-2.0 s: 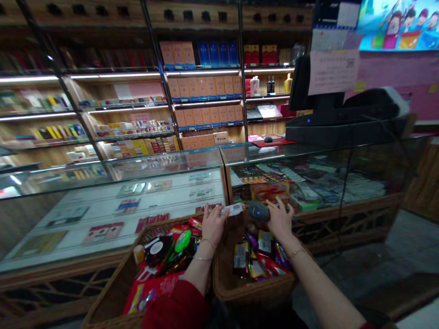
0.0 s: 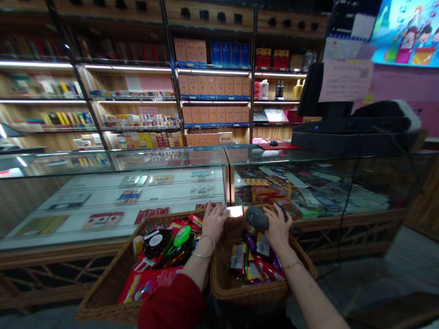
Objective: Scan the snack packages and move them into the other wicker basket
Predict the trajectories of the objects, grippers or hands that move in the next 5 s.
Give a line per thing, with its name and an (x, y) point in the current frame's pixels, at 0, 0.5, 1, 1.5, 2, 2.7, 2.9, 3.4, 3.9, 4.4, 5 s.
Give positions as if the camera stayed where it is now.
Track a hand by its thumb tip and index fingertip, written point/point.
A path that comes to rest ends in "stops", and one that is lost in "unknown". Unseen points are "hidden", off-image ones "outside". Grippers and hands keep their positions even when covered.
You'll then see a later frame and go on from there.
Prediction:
gray handheld barcode scanner: (259, 218) (259, 219) (259, 218) (260, 218) (259, 218) (259, 219) (260, 220) (262, 220) (265, 220) (266, 221) (272, 214)
slim white snack packet: (234, 211) (233, 211) (233, 211) (233, 211) (232, 210) (230, 208) (228, 208) (216, 214) (185, 214) hidden hidden
left hand: (223, 216)/(230, 213) (223, 216)/(230, 213) (223, 217)/(230, 213) (225, 217)/(231, 213) (225, 218)/(229, 213) (220, 215)/(227, 210) (218, 217)/(225, 211) (204, 223)/(212, 215) (169, 225)/(178, 216) (170, 228)/(169, 214) (222, 225)/(221, 207)
right hand: (269, 226)/(261, 217) (268, 225)/(261, 218) (271, 225)/(262, 217) (269, 223)/(263, 218) (269, 223)/(262, 217) (268, 223)/(261, 217) (268, 222)/(262, 218) (270, 223)/(266, 218) (271, 224)/(268, 218) (272, 224)/(269, 219) (279, 221)/(274, 214)

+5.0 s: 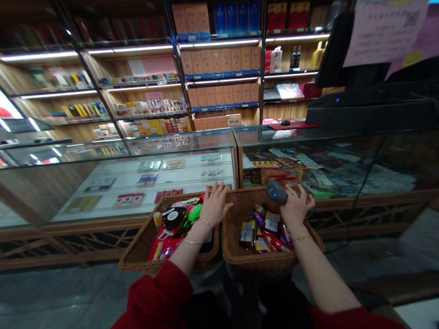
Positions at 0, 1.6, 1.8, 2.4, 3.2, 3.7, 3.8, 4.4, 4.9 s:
gray handheld barcode scanner: (279, 193) (286, 190) (286, 189) (286, 189) (286, 189) (281, 191) (276, 194) (263, 198) (261, 199)
dark red snack packet with white label: (247, 233) (247, 233) (247, 233) (250, 231) (266, 215) (250, 192) (246, 189) (238, 189) (239, 189)
left hand: (230, 203)/(228, 187) (251, 227)/(252, 231) (247, 225)/(250, 229) (245, 222)/(248, 222) (261, 226)/(257, 212) (240, 201)/(243, 185) (236, 198)/(239, 183) (229, 198)/(233, 184) (230, 196)/(235, 185)
right hand: (285, 200)/(281, 193) (293, 198)/(290, 192) (292, 197)/(290, 191) (292, 197)/(290, 190) (293, 197)/(291, 189) (288, 198)/(284, 192) (284, 199)/(279, 194) (273, 202)/(266, 198) (270, 203)/(264, 199)

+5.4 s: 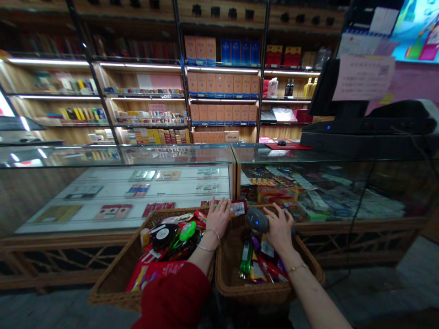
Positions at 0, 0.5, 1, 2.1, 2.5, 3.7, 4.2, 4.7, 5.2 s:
dark red snack packet with white label: (237, 208) (237, 208) (237, 209) (237, 209) (238, 209) (234, 209) (224, 215) (188, 231) hidden
left hand: (227, 214)/(232, 202) (227, 214)/(232, 202) (227, 214)/(232, 202) (227, 214)/(232, 203) (227, 215)/(232, 202) (228, 220)/(228, 203) (218, 229)/(218, 207) (179, 248)/(181, 219) (183, 245)/(174, 217)
right hand: (268, 225)/(262, 221) (269, 225)/(262, 220) (268, 224)/(262, 221) (268, 226)/(262, 221) (268, 225)/(262, 221) (267, 224)/(261, 218) (263, 228)/(255, 222) (265, 232)/(258, 226) (270, 234)/(264, 229)

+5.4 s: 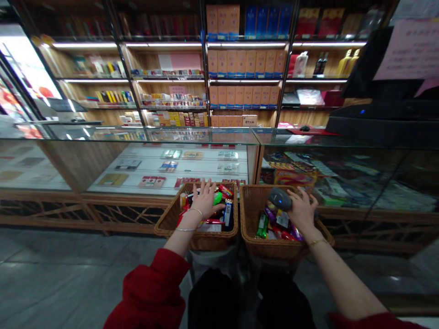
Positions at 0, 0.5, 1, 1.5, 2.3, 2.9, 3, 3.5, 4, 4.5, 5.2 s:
gray handheld barcode scanner: (282, 199) (288, 200) (297, 193) (299, 194) (298, 194) (286, 191) (281, 192) (274, 195) stops
small pink and gold snack pack: hidden (272, 204) (272, 204) (272, 205) (272, 207) (261, 185) (260, 185) (256, 186) stops
left hand: (224, 205)/(216, 183) (258, 214)/(254, 192) (264, 210)/(269, 194) (274, 201)/(275, 203) (269, 208)/(268, 202) (254, 188)/(261, 182) (253, 187)/(260, 181) (249, 190)/(256, 183) stops
right hand: (290, 204)/(285, 200) (297, 206)/(292, 199) (306, 199)/(301, 193) (306, 201)/(302, 195) (307, 201)/(302, 196) (295, 196)/(289, 191) (290, 196)/(284, 191) (285, 200)/(278, 195) stops

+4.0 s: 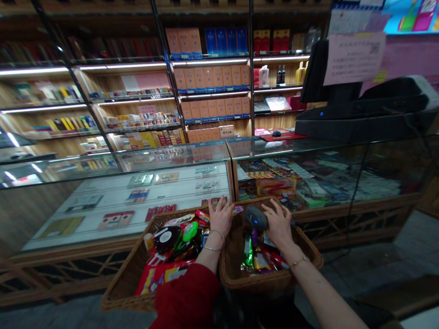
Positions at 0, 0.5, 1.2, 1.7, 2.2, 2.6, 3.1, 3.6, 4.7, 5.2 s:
gray handheld barcode scanner: (258, 218) (258, 218) (258, 219) (258, 220) (258, 217) (259, 217) (260, 216) (259, 215) (248, 216) (243, 221)
small pink and gold snack pack: (237, 209) (237, 210) (237, 210) (237, 211) (237, 209) (237, 209) (237, 209) (237, 206) (211, 215) (181, 230)
left hand: (231, 214)/(237, 205) (230, 214)/(237, 206) (230, 215)/(236, 206) (230, 214)/(236, 206) (231, 214)/(236, 206) (231, 215)/(236, 206) (232, 215)/(235, 206) (232, 213)/(234, 203) (203, 227)/(206, 213) (166, 248)/(171, 231)
right hand: (269, 222)/(261, 217) (269, 222)/(261, 217) (268, 223)/(260, 218) (268, 223)/(260, 219) (269, 222)/(262, 216) (271, 220)/(263, 216) (271, 221)/(262, 216) (271, 220)/(262, 215) (259, 223)/(251, 217) (255, 225)/(248, 221)

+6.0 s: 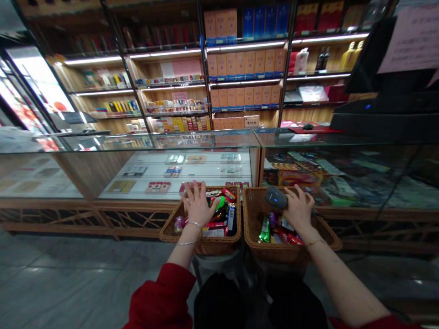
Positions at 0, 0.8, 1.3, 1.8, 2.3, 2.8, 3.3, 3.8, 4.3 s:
gray handheld barcode scanner: (278, 198) (293, 193) (294, 194) (294, 194) (292, 194) (284, 202) (282, 208) stops
purple snack bar: (272, 219) (272, 219) (272, 219) (272, 214) (269, 204) (262, 200) stops
left hand: (218, 200)/(203, 183) (271, 212)/(264, 196) (273, 217)/(267, 212) (275, 221)/(269, 216) (263, 204)/(261, 201) (255, 204)/(257, 199) stops
right hand: (288, 204)/(283, 200) (301, 199)/(297, 193) (304, 199)/(298, 194) (304, 198)/(297, 192) (302, 200)/(296, 194) (294, 209)/(288, 201) (292, 212)/(285, 206) stops

